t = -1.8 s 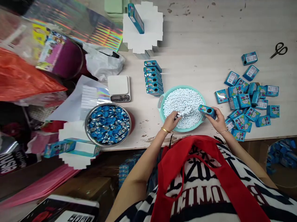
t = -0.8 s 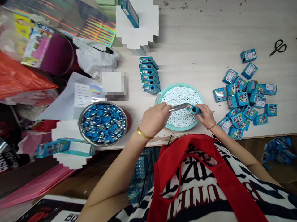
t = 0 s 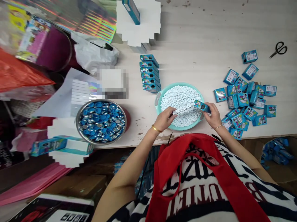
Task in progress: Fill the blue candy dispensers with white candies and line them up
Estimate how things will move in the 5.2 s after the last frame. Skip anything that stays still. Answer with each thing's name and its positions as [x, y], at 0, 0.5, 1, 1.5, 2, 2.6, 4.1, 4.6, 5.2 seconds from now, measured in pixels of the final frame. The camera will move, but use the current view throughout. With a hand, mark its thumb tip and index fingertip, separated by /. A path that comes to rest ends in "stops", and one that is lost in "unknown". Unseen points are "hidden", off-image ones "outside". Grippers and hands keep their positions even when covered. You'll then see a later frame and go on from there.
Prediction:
metal scoop: [184, 112] [187, 112] [171, 113] [185, 111] [185, 111] [168, 106] [190, 109] [148, 87] [147, 91]
blue candy dispenser: [202, 107] [191, 110] [200, 107] [203, 105] [191, 109] [198, 107] [194, 113] [156, 89] [150, 91]
left hand: [177, 115]/[177, 112] [177, 115]/[179, 115] [166, 116]/[167, 115] [179, 115]/[179, 111] [176, 114]/[178, 111] [163, 109]/[164, 109] [183, 119]/[185, 106] [150, 97]/[145, 91] [150, 97]/[144, 91]
right hand: [203, 111]/[203, 104] [195, 115]/[191, 108] [202, 112]/[201, 105] [204, 110]/[205, 103] [197, 114]/[192, 106] [201, 113]/[199, 105] [194, 117]/[193, 109] [217, 93]/[226, 87] [213, 97]/[225, 87]

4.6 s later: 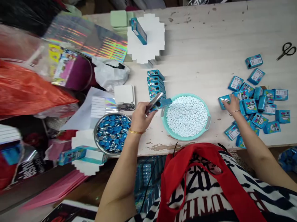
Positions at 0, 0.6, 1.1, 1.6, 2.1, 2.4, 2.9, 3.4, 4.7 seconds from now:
metal scoop: [154, 102] [154, 103] [173, 132] [188, 124] [187, 123] [190, 124] [191, 125] [192, 126] [186, 125]
blue candy dispenser: [225, 101] [224, 99] [223, 113] [213, 150] [211, 136] [214, 122] [200, 121] [197, 121] [199, 120]
left hand: [156, 111]/[152, 106] [157, 108]/[151, 103] [171, 137]/[172, 134] [189, 125]/[190, 122] [189, 124]/[189, 121] [183, 128]/[183, 124] [184, 130]/[184, 126] [182, 129]/[185, 130] [180, 129]/[181, 123]
right hand: [222, 100]/[231, 94] [218, 104]/[231, 94] [232, 109]/[223, 107] [222, 155]/[213, 146] [218, 140]/[207, 134] [212, 128]/[214, 120] [205, 127]/[200, 118] [203, 126]/[196, 119] [200, 125]/[199, 118]

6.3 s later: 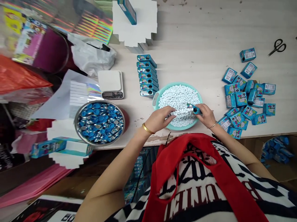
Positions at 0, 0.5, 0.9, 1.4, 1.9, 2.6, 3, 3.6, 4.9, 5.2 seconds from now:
metal scoop: [182, 112] [184, 111] [175, 112] [182, 112] [184, 113] [186, 112] [134, 101] [142, 100] [174, 115] [183, 118]
blue candy dispenser: [194, 109] [189, 110] [201, 107] [200, 107] [189, 111] [189, 117] [141, 103] [145, 104] [151, 98] [151, 98]
blue candy dispenser: [238, 119] [238, 119] [238, 119] [238, 119] [238, 119] [238, 119] [236, 119] [222, 113] hidden [199, 113]
left hand: [175, 116]/[175, 112] [175, 114]/[175, 116] [174, 115]/[174, 114] [175, 116]/[175, 112] [175, 115]/[175, 115] [183, 120]/[183, 114] [139, 110]/[134, 106] [143, 107]/[139, 103] [172, 121]/[171, 117] [180, 123]/[180, 122]
right hand: [196, 113]/[193, 106] [191, 114]/[188, 107] [199, 112]/[201, 105] [199, 112]/[200, 104] [192, 115]/[189, 108] [196, 117]/[197, 108] [235, 127]/[230, 116] [216, 116]/[223, 107] unknown

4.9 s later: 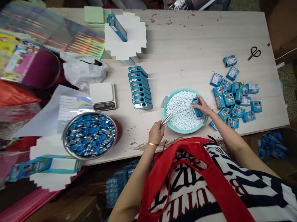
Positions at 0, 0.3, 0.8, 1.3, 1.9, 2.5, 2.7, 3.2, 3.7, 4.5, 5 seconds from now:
metal scoop: [167, 120] [176, 122] [182, 116] [188, 114] [193, 112] [183, 117] [182, 117] [190, 112] [183, 108] [189, 113] [193, 112]
blue candy dispenser: hidden [190, 114] [210, 121] [207, 110] [196, 111] [210, 105] [210, 106] [197, 109] [198, 109] [206, 106] [195, 111]
left hand: [164, 125]/[164, 121] [173, 127]/[173, 126] [183, 117]/[184, 114] [183, 118]/[182, 114] [186, 115]/[186, 114] [181, 119]/[183, 118] [184, 118]/[185, 115] [183, 117]/[183, 113] [176, 114]/[176, 113] [182, 118]/[182, 114] [185, 115]/[186, 115]

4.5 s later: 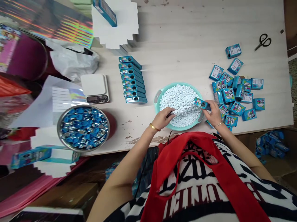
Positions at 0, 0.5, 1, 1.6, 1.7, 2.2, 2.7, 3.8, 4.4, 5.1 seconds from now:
metal scoop: [182, 110] [184, 110] [172, 116] [183, 110] [183, 110] [183, 111] [189, 107] [134, 105] [178, 111] [181, 109]
blue candy dispenser: [201, 104] [188, 109] [201, 104] [203, 104] [202, 104] [188, 109] [186, 114] [136, 104] stops
blue candy dispenser: [228, 95] [228, 95] [228, 95] [228, 95] [228, 95] [228, 95] [228, 95] [233, 86] [189, 104] [202, 103]
left hand: [175, 115]/[175, 111] [175, 113]/[176, 113] [169, 118]/[169, 117] [177, 116]/[176, 112] [175, 115]/[175, 112] [174, 113]/[174, 113] [183, 118]/[182, 108] [136, 110]/[130, 106] [178, 112]/[179, 110] [175, 113]/[175, 110]
right hand: [203, 108]/[203, 102] [193, 113]/[188, 106] [201, 109]/[202, 102] [203, 109]/[205, 102] [203, 109]/[203, 102] [193, 114]/[189, 106] [185, 119]/[185, 110] [224, 95]/[233, 90] [185, 107]/[190, 98] [199, 108]/[205, 97]

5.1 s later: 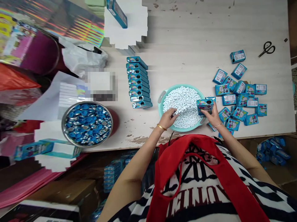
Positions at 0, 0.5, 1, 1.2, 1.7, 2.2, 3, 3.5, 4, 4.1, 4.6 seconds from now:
metal scoop: [184, 111] [184, 111] [186, 110] [172, 107] [180, 110] [187, 110] [178, 107] [181, 111] [185, 111] [186, 110] [181, 105]
blue candy dispenser: [205, 106] [193, 109] [191, 110] [194, 109] [206, 103] [196, 108] [193, 109] [204, 106] [199, 108] [195, 108] [194, 109]
left hand: [178, 115]/[178, 112] [176, 115]/[178, 111] [177, 113]/[182, 109] [166, 113]/[167, 110] [181, 112]/[182, 109] [178, 115]/[180, 112] [170, 112]/[169, 110] [181, 114]/[183, 111] [178, 115]/[180, 111] [178, 114]/[181, 110] [172, 110]/[172, 110]
right hand: [202, 111]/[208, 100] [197, 113]/[194, 107] [196, 114]/[192, 108] [198, 113]/[196, 107] [206, 108]/[209, 103] [201, 113]/[198, 107] [198, 114]/[195, 107] [204, 110]/[206, 104] [202, 113]/[200, 106] [200, 114]/[196, 106] [199, 114]/[196, 108]

